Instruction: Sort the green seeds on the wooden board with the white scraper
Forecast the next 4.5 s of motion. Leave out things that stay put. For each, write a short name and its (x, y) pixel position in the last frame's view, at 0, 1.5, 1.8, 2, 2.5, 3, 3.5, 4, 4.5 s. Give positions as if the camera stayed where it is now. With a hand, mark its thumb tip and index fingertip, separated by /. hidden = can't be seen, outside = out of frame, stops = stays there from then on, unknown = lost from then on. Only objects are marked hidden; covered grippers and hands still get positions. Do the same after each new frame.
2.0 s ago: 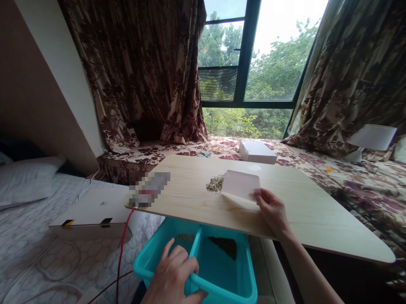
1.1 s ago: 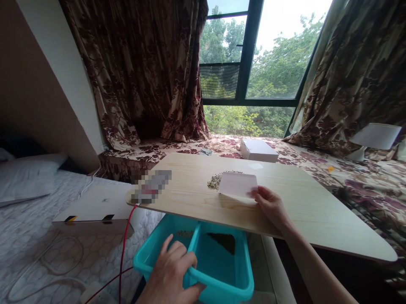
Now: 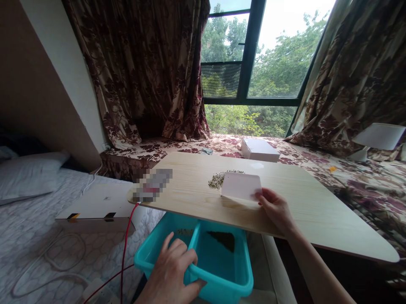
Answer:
white scraper: (241, 187) (247, 185) (239, 190) (240, 191) (239, 192) (237, 187) (234, 189) stops
teal two-compartment bin: (195, 256) (199, 256) (214, 258) stops
left hand: (191, 274)/(193, 271) (198, 272)/(198, 270) (219, 282)/(211, 270) (226, 284)/(216, 270) (228, 288)/(217, 268) (226, 287)/(214, 268) stops
right hand: (256, 193)/(254, 192) (261, 194)/(258, 192) (254, 198)/(252, 196) (253, 200)/(251, 199) (252, 205)/(250, 202) (249, 195)/(247, 194) (247, 199)/(245, 198) stops

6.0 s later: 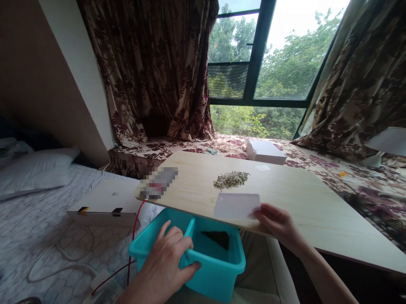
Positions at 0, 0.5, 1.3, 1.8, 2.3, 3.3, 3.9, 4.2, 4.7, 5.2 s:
white scraper: (237, 206) (241, 192) (237, 190) (234, 193) (231, 191) (239, 191) (218, 213) (254, 183) (246, 182) (248, 183)
teal two-compartment bin: (189, 249) (226, 260) (225, 254) (222, 253) (221, 254) (220, 253) (221, 254) (208, 252) (196, 250) (196, 251)
left hand: (191, 259)/(189, 257) (235, 288)/(225, 268) (235, 286)/(223, 262) (232, 282)/(220, 261) (232, 283)/(221, 263) (232, 281)/(220, 261) (232, 280)/(221, 260) (212, 269)/(206, 261) (198, 263)/(198, 259) (198, 265)/(197, 260)
right hand: (254, 211)/(253, 211) (255, 203)/(253, 205) (250, 199)/(248, 200) (247, 204)/(246, 205) (245, 202)/(243, 202) (252, 202)/(250, 202) (235, 221)/(235, 227) (263, 195)/(262, 192) (260, 190)/(256, 187) (262, 192)/(259, 190)

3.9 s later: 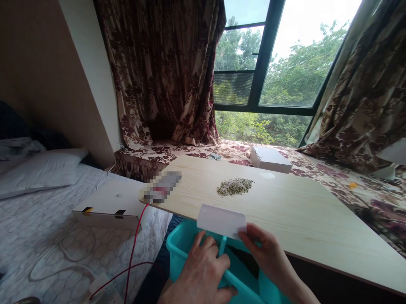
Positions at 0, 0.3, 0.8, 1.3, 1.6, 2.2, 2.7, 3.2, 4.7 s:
white scraper: (221, 221) (259, 192) (251, 190) (252, 192) (252, 192) (251, 192) (250, 198) (245, 199) (243, 192)
teal two-compartment bin: (223, 265) (210, 262) (198, 259) stops
pile of green seeds: (235, 187) (235, 187) (228, 188) (229, 189) (228, 189) (228, 188) (228, 188) (229, 187) (225, 189)
left hand: (235, 295)/(224, 272) (214, 281)/(208, 271) (200, 273)/(199, 269) (199, 275)/(199, 270) (199, 275)/(199, 272) (198, 276)/(198, 272) (199, 270)/(197, 268) stops
right hand: (239, 231)/(239, 236) (269, 205)/(267, 201) (265, 200)/(261, 196) (267, 201)/(264, 199) (266, 201)/(263, 198) (265, 202)/(262, 199) (267, 205)/(264, 203) (263, 207)/(259, 205) (257, 201)/(254, 199)

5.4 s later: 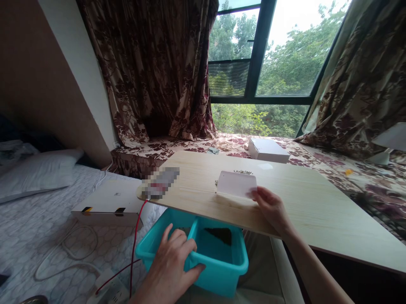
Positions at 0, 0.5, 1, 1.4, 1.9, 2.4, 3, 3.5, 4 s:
white scraper: (237, 185) (237, 186) (231, 193) (230, 191) (258, 187) (247, 189) (246, 190) (239, 200) (222, 213)
teal two-compartment bin: (193, 249) (193, 249) (187, 246) (186, 246) (219, 255) (228, 259) (233, 260) (231, 260) (228, 260)
left hand: (196, 261)/(194, 258) (195, 260)/(194, 259) (192, 256)/(190, 254) (191, 255)/(189, 253) (228, 276)/(219, 264) (242, 288)/(229, 267) (248, 290)/(236, 271) (248, 284)/(236, 266) (243, 282)/(232, 266)
right hand: (252, 191)/(249, 190) (252, 192)/(249, 191) (248, 197)/(246, 198) (246, 196)/(243, 196) (274, 196)/(271, 192) (262, 197)/(259, 197) (261, 201)/(258, 201) (256, 211)/(252, 211) (241, 218)/(238, 220)

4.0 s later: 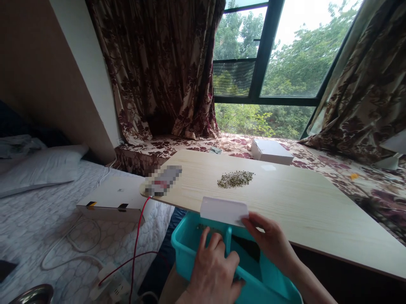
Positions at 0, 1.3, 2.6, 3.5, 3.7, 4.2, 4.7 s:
white scraper: (224, 212) (260, 184) (271, 189) (266, 201) (274, 197) (260, 214) (268, 193)
teal two-compartment bin: (229, 259) (205, 250) (211, 251) (212, 249) (215, 252) (214, 253) (207, 247)
left hand: (244, 282)/(234, 265) (206, 260)/(209, 257) (210, 266)/(213, 259) (213, 260)/(215, 255) (216, 262)/(217, 257) (215, 263)/(216, 257) (210, 258)/(210, 252)
right hand: (243, 218)/(240, 219) (275, 190)/(272, 188) (288, 197)/(286, 194) (283, 212)/(280, 212) (291, 213)/(287, 209) (281, 225)/(279, 222) (285, 205)/(281, 202)

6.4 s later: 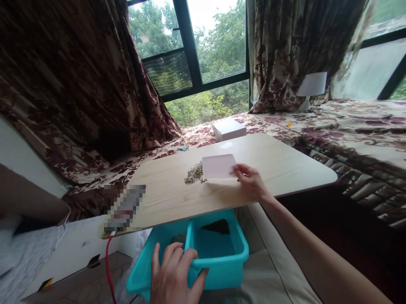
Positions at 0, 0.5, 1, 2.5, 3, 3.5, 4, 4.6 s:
white scraper: (219, 166) (217, 168) (216, 168) (216, 169) (217, 170) (220, 174) (213, 179) (204, 184)
teal two-compartment bin: (191, 253) (189, 256) (189, 255) (190, 253) (190, 253) (186, 251) (184, 252) (180, 253)
left hand: (199, 263)/(198, 261) (195, 264)/(195, 260) (195, 266)/(195, 262) (193, 268)/(195, 261) (192, 267)/(193, 262) (192, 263)/(190, 261) (189, 261)/(187, 260) (186, 262)/(185, 260)
right hand: (234, 167)/(230, 169) (230, 169)/(228, 169) (228, 169)/(227, 168) (229, 169)/(227, 168) (230, 169)/(228, 170) (235, 176)/(233, 174) (226, 180)/(227, 182) (217, 183)/(218, 186)

